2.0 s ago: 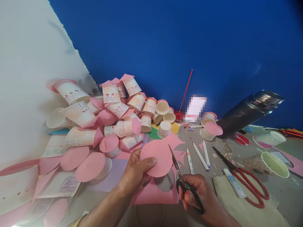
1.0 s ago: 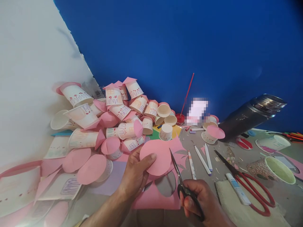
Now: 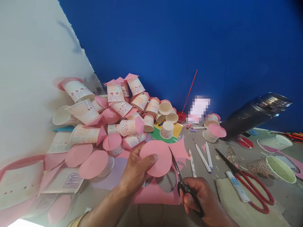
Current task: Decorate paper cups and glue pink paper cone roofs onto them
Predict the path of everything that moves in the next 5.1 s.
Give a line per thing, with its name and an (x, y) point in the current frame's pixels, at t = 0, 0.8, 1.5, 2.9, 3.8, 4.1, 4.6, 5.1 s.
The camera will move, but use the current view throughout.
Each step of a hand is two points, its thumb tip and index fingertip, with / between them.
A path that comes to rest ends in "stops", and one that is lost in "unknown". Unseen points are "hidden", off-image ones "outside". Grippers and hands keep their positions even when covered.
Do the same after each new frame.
pink paper circle: (156, 158) (157, 160) (157, 162) (154, 162) (153, 165) (154, 169) (154, 170) (151, 172)
black-handled scissors: (181, 179) (181, 180) (181, 180) (181, 182) (180, 184) (181, 185) (181, 185) (180, 188)
left hand: (160, 154)/(159, 147) (160, 158)/(160, 150) (160, 159)/(160, 151) (158, 161)/(159, 152) (157, 167)/(159, 160) (158, 171)/(159, 166) (158, 169)/(157, 167) (156, 171)/(158, 166)
right hand: (184, 197)/(184, 204) (184, 200)/(184, 205) (182, 199)/(183, 204) (183, 200)/(184, 206) (185, 205)/(186, 211) (184, 207)/(185, 210) (181, 207)/(186, 210) (179, 212)/(189, 214)

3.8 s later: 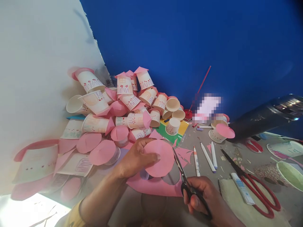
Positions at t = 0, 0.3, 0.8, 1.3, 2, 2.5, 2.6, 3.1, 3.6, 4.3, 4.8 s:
pink paper circle: (159, 158) (160, 162) (160, 162) (157, 164) (163, 155) (166, 147) (166, 146) (167, 149) stops
black-handled scissors: (185, 179) (185, 179) (185, 180) (184, 183) (189, 176) (189, 175) (188, 174) (185, 173) stops
left hand: (163, 160)/(165, 154) (164, 164)/(164, 160) (164, 162)/(163, 161) (162, 164)/(163, 160) (166, 152)/(166, 147) (169, 145)/(168, 141) (170, 145)/(168, 140) (170, 146)/(168, 143) (171, 147)/(167, 140) (172, 147)/(166, 138) (169, 145)/(166, 138)
right hand: (190, 198)/(188, 205) (189, 200)/(187, 203) (185, 200)/(188, 204) (183, 204)/(191, 208) (197, 192)/(185, 198) (195, 188)/(181, 194) (193, 187)/(178, 193) (187, 186)/(176, 192) (185, 185)/(180, 195) (182, 183)/(180, 192) (183, 183)/(178, 192)

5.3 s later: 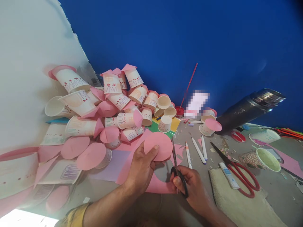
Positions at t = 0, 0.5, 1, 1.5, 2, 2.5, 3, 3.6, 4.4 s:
pink paper circle: (158, 146) (158, 147) (171, 164) (184, 157) (182, 159) (169, 149) (178, 166) (166, 148) (178, 155)
black-handled scissors: (176, 166) (176, 167) (196, 161) (207, 155) (204, 155) (189, 154) (184, 183) (173, 161) hidden
left hand: (161, 143)/(158, 137) (160, 143)/(157, 135) (174, 162)/(173, 156) (164, 149)/(163, 149) (179, 164)/(178, 159) (168, 151)/(169, 145) (178, 165)/(180, 167) (163, 144)/(162, 146) (177, 149)/(172, 150)
right hand: (172, 177)/(173, 185) (174, 178)/(173, 186) (183, 170)/(183, 168) (192, 158)/(192, 159) (188, 158)/(188, 159) (182, 158)/(186, 164) (174, 181)/(172, 184) (174, 165)/(171, 164) (186, 158)/(184, 150)

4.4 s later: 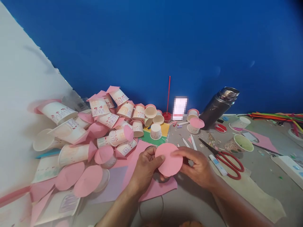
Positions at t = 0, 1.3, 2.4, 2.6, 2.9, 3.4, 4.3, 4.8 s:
left hand: (166, 154)/(163, 156) (172, 158)/(165, 151) (168, 156)/(162, 150) (169, 156)/(162, 150) (172, 159)/(164, 149) (176, 166)/(166, 152) (171, 165)/(163, 150) (168, 159)/(169, 159)
right hand: (176, 160)/(173, 154) (176, 158)/(177, 150) (171, 161)/(172, 166) (171, 161)/(174, 167) (172, 161)/(174, 167) (170, 165)/(172, 162) (175, 161)/(177, 153) (181, 161)/(179, 162)

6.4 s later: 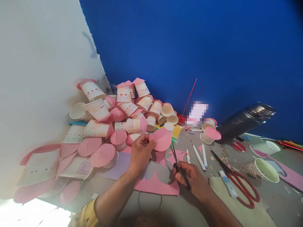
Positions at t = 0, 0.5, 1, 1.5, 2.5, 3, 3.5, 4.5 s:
pink paper circle: (160, 139) (162, 141) (166, 145) (165, 145) (165, 147) (165, 147) (163, 145) (172, 151)
black-handled scissors: (178, 166) (175, 168) (175, 168) (175, 168) (175, 169) (174, 169) (174, 168) (216, 159)
left hand: (157, 140)/(153, 143) (158, 141)/(154, 144) (163, 145)/(157, 148) (162, 145)/(157, 146) (162, 146)/(157, 148) (163, 147)/(157, 148) (162, 145)/(158, 146) (172, 152)/(167, 148)
right hand: (172, 176)/(175, 177) (169, 179)/(175, 181) (169, 177)/(178, 183) (168, 179)/(178, 184) (168, 179)/(178, 186) (167, 181)/(179, 185) (169, 182)/(175, 183) (204, 162)/(211, 167)

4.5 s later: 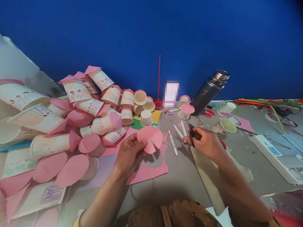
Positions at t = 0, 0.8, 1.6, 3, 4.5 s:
pink paper circle: (150, 139) (154, 142) (152, 136) (160, 143) (156, 150)
black-handled scissors: (191, 132) (190, 149) (188, 152) (178, 162) (178, 162)
left hand: (150, 141)/(146, 138) (155, 144)/(150, 139) (154, 144)/(150, 139) (163, 149)/(159, 143) (160, 148)/(157, 141)
right hand: (182, 138)/(189, 140) (191, 153)/(195, 153) (190, 161)/(195, 159) (167, 140)/(171, 143) (162, 151)/(169, 154)

